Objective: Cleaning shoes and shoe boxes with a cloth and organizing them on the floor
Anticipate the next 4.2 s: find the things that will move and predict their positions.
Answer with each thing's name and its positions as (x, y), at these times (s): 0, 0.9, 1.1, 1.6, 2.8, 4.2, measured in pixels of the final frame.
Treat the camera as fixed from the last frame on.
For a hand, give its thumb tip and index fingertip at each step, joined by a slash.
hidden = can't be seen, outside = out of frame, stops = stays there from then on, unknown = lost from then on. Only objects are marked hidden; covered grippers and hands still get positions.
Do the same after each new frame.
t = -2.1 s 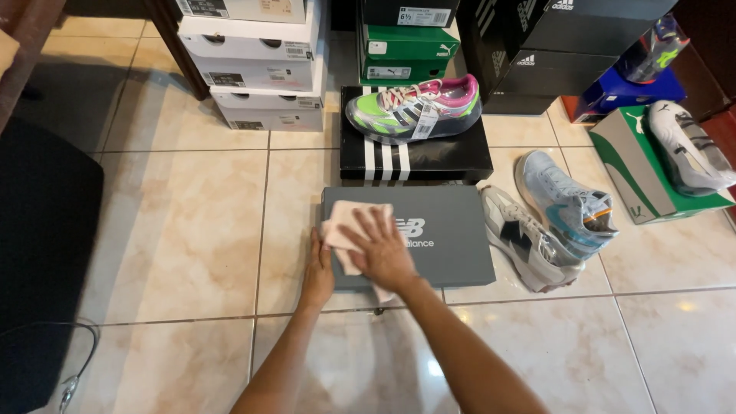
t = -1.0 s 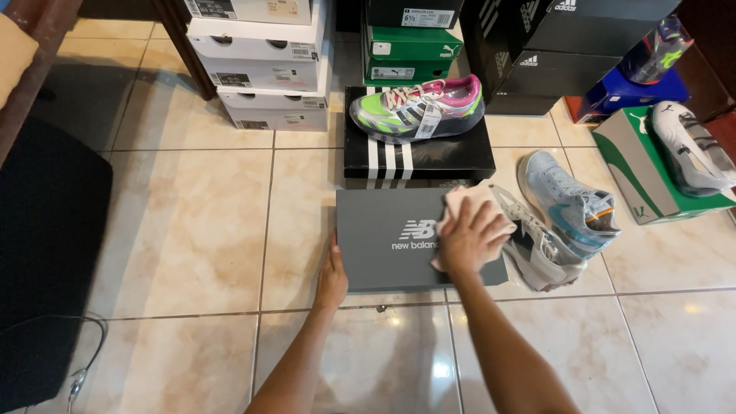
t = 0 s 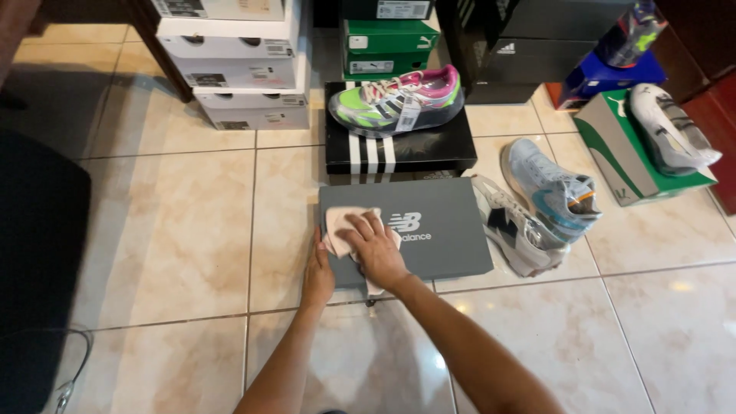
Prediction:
pale pink cloth: (353, 232) (551, 276) (585, 262) (579, 241) (509, 307) (327, 275)
gray New Balance shoe box: (405, 231) (400, 231) (402, 230) (404, 230) (407, 241) (247, 237)
white New Balance sneaker with black logo: (515, 230) (510, 221) (536, 221) (495, 187) (218, 157) (218, 157)
left hand: (322, 245)/(319, 228) (324, 244)/(318, 226) (320, 247)/(317, 227) (322, 246)/(318, 228) (339, 276)/(327, 264) (159, 297)/(160, 287)
right hand: (359, 251)/(344, 231) (523, 252)/(548, 233) (572, 235)/(587, 218) (561, 207)/(562, 176) (483, 258)/(486, 262) (333, 252)/(324, 251)

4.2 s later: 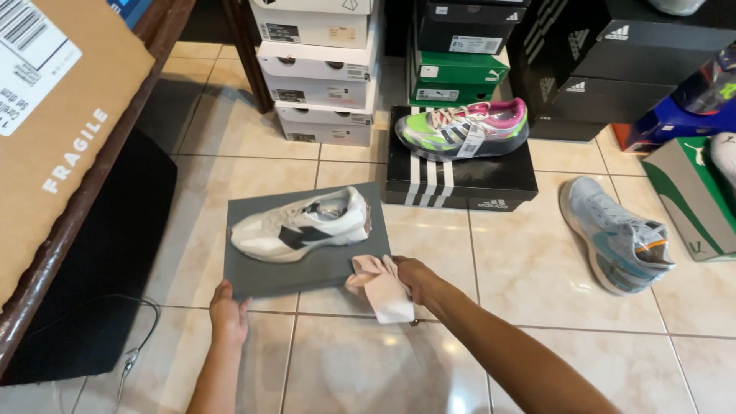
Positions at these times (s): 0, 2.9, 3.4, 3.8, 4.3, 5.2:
pale pink cloth: (379, 287) hidden (443, 189) (312, 74) (316, 61) (421, 126)
gray New Balance shoe box: (307, 244) (306, 187) (280, 182) (279, 180) (296, 191) (296, 185)
black and cream shoe box: (313, 20) (313, 20) (313, 20) (313, 20) outside (364, 52)
left hand: (226, 287)/(227, 279) (315, 314)/(310, 298) (326, 245)/(311, 201) (322, 248)/(312, 201) (320, 242)/(335, 211) (301, 48)/(332, 96)
right hand: (388, 266)/(379, 265) (673, 243)/(678, 230) (417, 162)/(414, 117) (285, 41)/outside (304, 19)/outside (412, 98)/(420, 98)

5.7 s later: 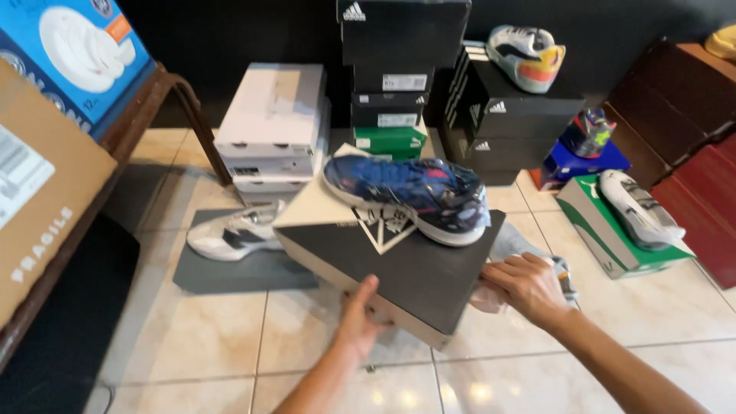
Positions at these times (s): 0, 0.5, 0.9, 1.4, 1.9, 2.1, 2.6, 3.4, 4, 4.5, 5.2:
pale pink cloth: (489, 297) (552, 392) (584, 396) (595, 400) (598, 354) (522, 349) (498, 401) (464, 341) (426, 371) (512, 336) (466, 340)
black and cream shoe box: (389, 253) (426, 356) (445, 362) (457, 358) (462, 389) (461, 382) (468, 363) stops
dark blue plastic-wrapped Nike sneaker: (408, 195) (458, 318) (478, 336) (478, 336) (475, 354) (464, 344) (476, 329) (495, 338) (494, 359) (474, 353) (488, 350)
left hand: (371, 279)/(373, 281) (439, 401)/(401, 409) outside (358, 384)/(346, 353) (391, 321)/(383, 323) (410, 322)/(402, 326) (398, 320)/(404, 329) (441, 320)/(418, 297) (451, 409)/(413, 332) (436, 393)/(401, 322) (435, 390)/(397, 322)
right hand: (486, 282)/(485, 278) (543, 384)/(534, 374) (563, 385)/(538, 371) (567, 389)/(552, 363) (617, 336)/(609, 319) (527, 368)/(517, 325) outside/(490, 400) (451, 382)/(467, 314) (430, 382)/(425, 346) (509, 322)/(509, 306) (468, 334)/(468, 316)

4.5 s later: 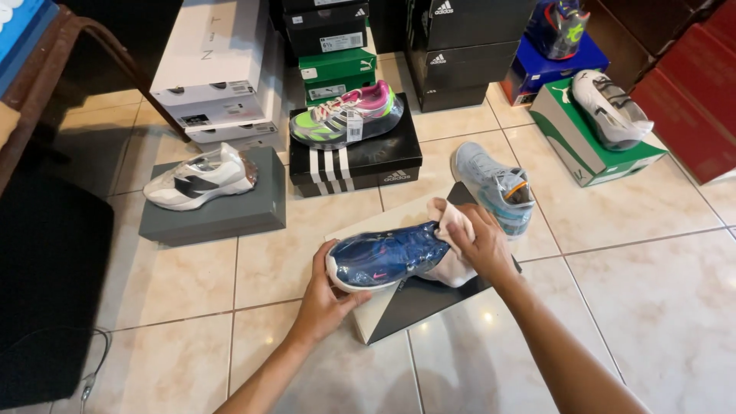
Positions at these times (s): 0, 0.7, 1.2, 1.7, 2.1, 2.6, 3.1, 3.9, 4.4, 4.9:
pale pink cloth: (451, 239) (395, 246) (443, 245) (425, 273) (443, 267) (376, 231) (404, 235) (454, 225) (407, 241) (464, 232)
dark blue plastic-wrapped Nike sneaker: (397, 255) (406, 250) (408, 254) (413, 269) (406, 266) (423, 251) (400, 259) (409, 248) (408, 251) (422, 256)
left hand: (371, 296)/(337, 239) (369, 294)/(332, 238) (375, 298)/(345, 234) (380, 319)/(368, 249) (362, 316)/(356, 252) (377, 294)/(347, 233) (355, 291)/(351, 281) (381, 281)/(344, 229) (380, 298)/(348, 234) (396, 296)/(358, 236)
right hand: (447, 226)/(450, 212) (397, 241)/(396, 223) (451, 227)/(440, 217) (410, 234)/(410, 223) (420, 235)/(414, 216) (378, 238)/(375, 220) (407, 254)/(404, 227) (470, 211)/(448, 205) (417, 242)/(411, 220) (468, 216)/(459, 221)

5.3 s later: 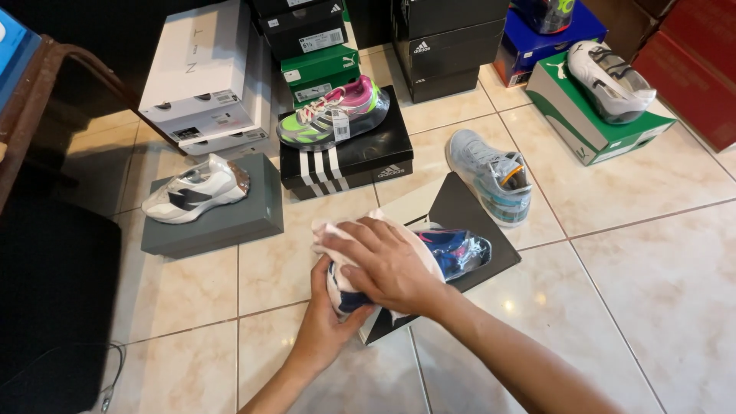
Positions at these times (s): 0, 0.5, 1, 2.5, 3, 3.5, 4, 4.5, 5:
pale pink cloth: (366, 247) (481, 230) (366, 252) (446, 222) (480, 226) (446, 208) (357, 281) (467, 202) (371, 261)
dark blue plastic-wrapped Nike sneaker: (416, 262) (405, 261) (407, 232) (398, 263) (393, 256) (385, 268) (391, 252) (384, 254) (414, 261)
left hand: (372, 308)/(333, 254) (362, 290)/(331, 254) (348, 282)/(359, 287) (374, 310)/(335, 267) (361, 293)/(360, 303) (336, 276)/(361, 302) (332, 291)/(367, 299) (353, 288)/(344, 293) (377, 318)/(330, 237)
right hand: (350, 263)/(328, 234) (488, 219)/(465, 214) (375, 285)/(358, 265) (453, 208)/(450, 198) (466, 215)/(457, 203) (452, 211)/(462, 203) (364, 302)/(362, 279) (480, 209)/(484, 196) (370, 250)/(374, 229)

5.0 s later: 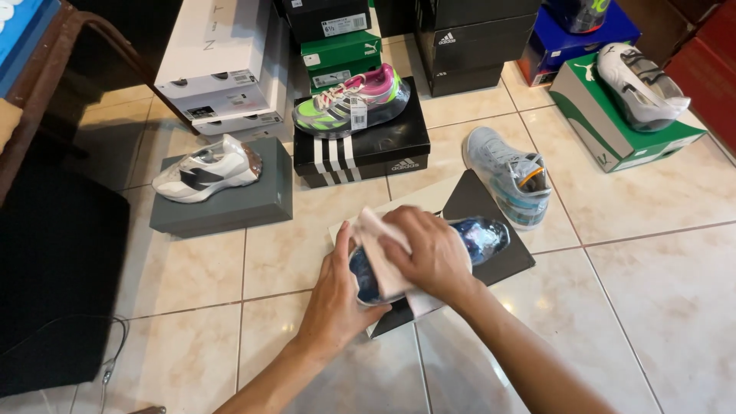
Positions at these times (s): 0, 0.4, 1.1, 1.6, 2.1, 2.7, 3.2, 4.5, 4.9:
pale pink cloth: (385, 253) (371, 254) (481, 239) (395, 249) (507, 211) (407, 229) (471, 207) (463, 208) (463, 209)
dark blue plastic-wrapped Nike sneaker: (428, 255) (436, 252) (420, 267) (425, 268) (415, 253) (402, 267) (400, 243) (409, 256) (413, 256)
left hand: (387, 311)/(344, 226) (385, 302)/(338, 222) (374, 310)/(381, 254) (376, 314)/(367, 258) (383, 295)/(350, 248) (355, 279)/(364, 286) (356, 279)/(340, 264) (377, 305)/(337, 236) (379, 307)/(342, 238)
right hand: (384, 242)/(390, 221) (374, 270)/(372, 240) (469, 213)/(467, 220) (401, 250)/(390, 219) (533, 202)/(527, 205) (399, 238)/(403, 219) (466, 202)/(469, 186) (474, 201)/(475, 209) (472, 206)/(472, 206)

